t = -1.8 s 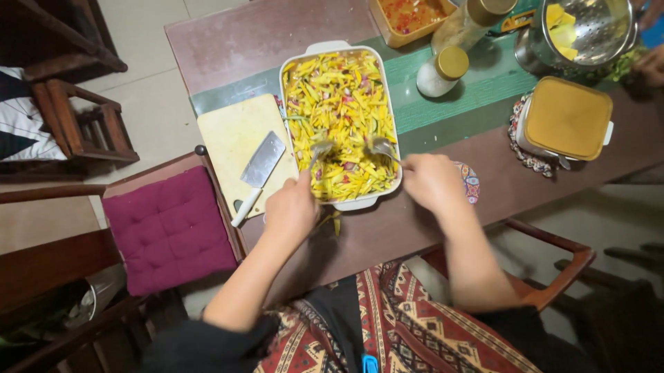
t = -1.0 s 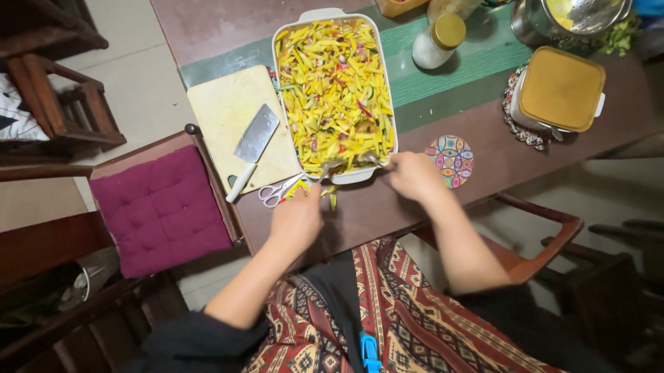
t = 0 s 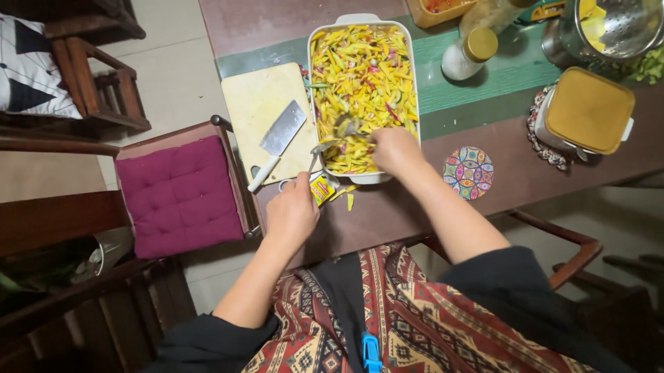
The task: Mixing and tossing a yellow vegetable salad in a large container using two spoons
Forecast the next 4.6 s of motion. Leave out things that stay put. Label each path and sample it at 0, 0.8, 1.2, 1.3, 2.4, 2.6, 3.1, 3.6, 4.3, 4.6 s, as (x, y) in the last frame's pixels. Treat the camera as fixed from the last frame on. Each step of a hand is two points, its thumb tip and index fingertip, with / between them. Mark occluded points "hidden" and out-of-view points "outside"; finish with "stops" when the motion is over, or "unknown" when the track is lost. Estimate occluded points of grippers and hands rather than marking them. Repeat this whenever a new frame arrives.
metal spoon: (316, 156) (300, 141) (328, 140) (336, 150) (343, 92) (357, 103) (323, 79) (286, 93) (332, 72) (343, 62)
metal spoon: (355, 132) (383, 148) (379, 144) (378, 140) (392, 117) (405, 83) (379, 70) (344, 98) (364, 85) (390, 101)
left hand: (308, 195)/(305, 182) (290, 174)/(289, 167) (316, 173)/(318, 166) (327, 176)/(328, 172) (336, 124)/(333, 117) (350, 133)/(347, 125) (315, 112)/(312, 109) (277, 129)/(276, 125) (324, 103)/(326, 102) (334, 93)/(331, 87)
right hand: (379, 153)/(372, 145) (398, 165)/(395, 158) (397, 162)/(392, 159) (393, 156)/(389, 151) (413, 141)/(409, 135) (425, 106)/(419, 101) (401, 95)/(397, 89) (370, 121)/(358, 114) (377, 102)/(373, 98) (407, 123)/(404, 120)

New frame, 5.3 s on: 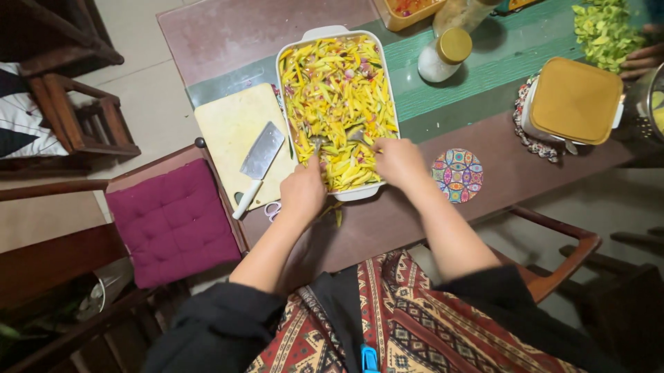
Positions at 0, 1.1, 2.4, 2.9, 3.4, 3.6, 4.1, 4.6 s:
metal spoon: (319, 146) (288, 71) (314, 160) (312, 169) (323, 181) (326, 193) (307, 147) (312, 164)
metal spoon: (362, 140) (368, 59) (379, 151) (382, 160) (385, 177) (369, 192) (391, 163) (379, 181)
left hand: (324, 170)/(315, 171) (288, 96)/(289, 90) (317, 199)/(311, 192) (310, 206)/(303, 198) (321, 215)/(317, 208) (319, 224)/(317, 222) (306, 191)/(299, 183) (316, 193)/(312, 188)
right hand: (379, 155)/(374, 152) (386, 77)/(381, 78) (399, 172)/(397, 170) (405, 181)/(402, 177) (404, 196)/(405, 192) (387, 208)/(386, 203) (420, 188)/(423, 181) (381, 192)/(381, 190)

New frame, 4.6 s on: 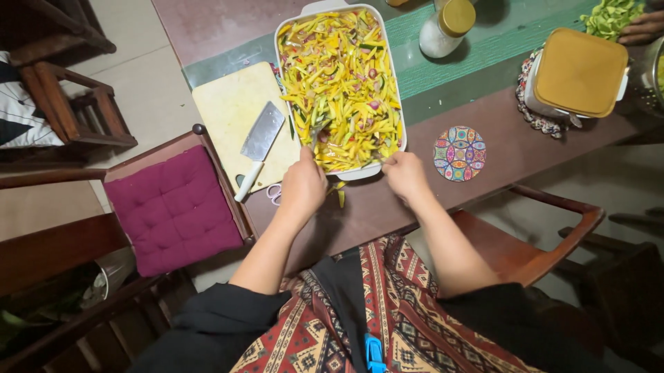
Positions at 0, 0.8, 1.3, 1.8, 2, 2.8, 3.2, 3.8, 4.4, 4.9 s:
metal spoon: (314, 138) (317, 96) (297, 113) (319, 142) (325, 146) (291, 73) (296, 42) (324, 67) (320, 113) (299, 90)
metal spoon: (382, 157) (369, 102) (349, 86) (376, 90) (367, 97) (379, 51) (374, 41) (370, 72) (395, 104) (393, 82)
left hand: (319, 167)/(316, 163) (315, 124)/(320, 121) (289, 149)/(294, 145) (313, 175)/(313, 172) (321, 176)/(317, 172) (293, 104)/(291, 102) (294, 72)/(292, 69) (317, 107)/(316, 99) (320, 151)/(317, 145) (297, 132)/(297, 131)
right hand: (384, 168)/(384, 167) (376, 117)/(375, 115) (383, 115)/(375, 105) (397, 117)/(400, 110) (389, 119)/(385, 115) (403, 74)/(401, 72) (409, 67)/(405, 64) (395, 101)/(391, 101) (408, 118)/(406, 117) (410, 109)/(410, 108)

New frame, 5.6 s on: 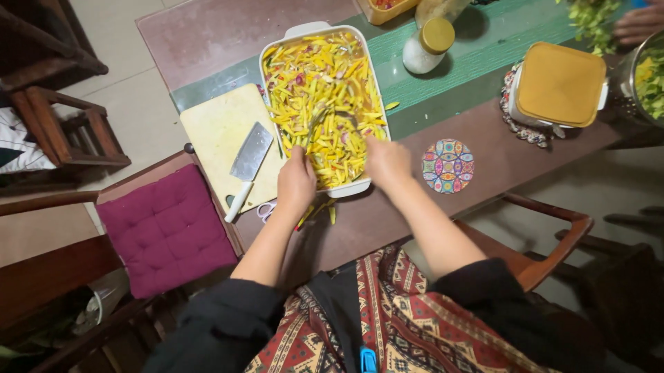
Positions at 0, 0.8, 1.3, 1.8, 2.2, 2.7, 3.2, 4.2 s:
metal spoon: (312, 127) (302, 167) (283, 173) (282, 155) (269, 148) (268, 145) (312, 124) (303, 154)
metal spoon: (354, 125) (334, 136) (267, 109) (319, 132) (274, 45) (303, 93) (344, 110) (353, 141)
left hand: (308, 158)/(308, 157) (299, 209)/(293, 200) (283, 210)/(280, 202) (279, 194)/(277, 188) (268, 188)/(265, 185) (267, 185)/(266, 180) (307, 158)/(307, 153) (298, 185)/(297, 175)
right hand: (373, 156)/(370, 149) (369, 159)/(364, 157) (296, 120)/(291, 116) (354, 145)/(348, 143) (306, 45)/(296, 45) (333, 111)/(327, 98) (355, 140)/(359, 126) (371, 153)/(367, 151)

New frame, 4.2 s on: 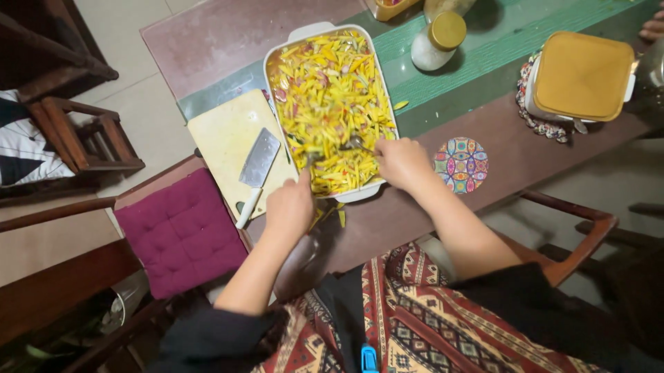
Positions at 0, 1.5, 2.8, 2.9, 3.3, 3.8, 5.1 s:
metal spoon: (310, 163) (317, 183) (308, 132) (306, 119) (275, 79) (279, 103) (305, 151)
metal spoon: (361, 146) (387, 162) (369, 132) (358, 116) (359, 59) (363, 103) (367, 125)
left hand: (306, 194)/(306, 184) (306, 223)/(303, 213) (305, 169)/(306, 163) (306, 159)/(306, 152) (276, 119)/(271, 106) (281, 95)/(281, 107) (303, 199)/(302, 193)
right hand: (380, 159)/(376, 155) (415, 185)/(413, 180) (376, 150)/(375, 139) (374, 138)/(367, 128) (382, 91)/(388, 79) (372, 109)/(367, 102) (399, 174)/(386, 153)

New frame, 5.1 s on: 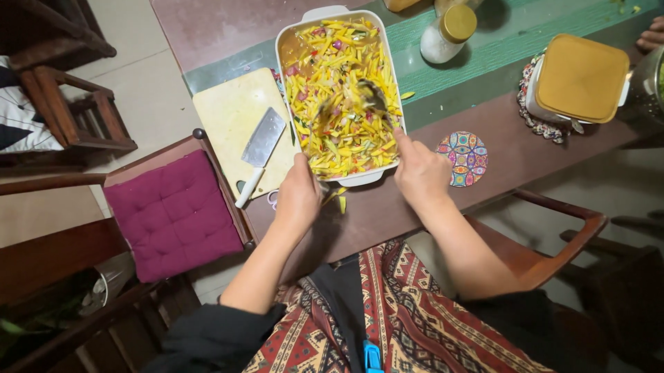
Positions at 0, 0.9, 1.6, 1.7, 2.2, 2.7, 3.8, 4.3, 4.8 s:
metal spoon: (316, 124) (296, 98) (305, 113) (308, 111) (328, 118) (310, 162) (330, 133) (292, 100) (299, 120)
metal spoon: (379, 104) (391, 85) (383, 99) (383, 96) (368, 115) (405, 137) (378, 119) (395, 102) (380, 114)
left hand: (311, 173)/(310, 168) (302, 138)/(300, 129) (305, 128)/(305, 125) (308, 129)/(308, 125) (323, 166)/(322, 151) (302, 192)/(299, 186) (330, 174)/(325, 162) (295, 133)/(291, 122) (295, 127)/(300, 123)
right hand: (407, 153)/(396, 133) (414, 120)/(403, 107) (395, 115)/(391, 104) (396, 116)/(391, 104) (395, 149)/(382, 135) (425, 164)/(423, 158) (395, 146)/(388, 134) (409, 137)/(408, 130) (389, 126)/(387, 116)

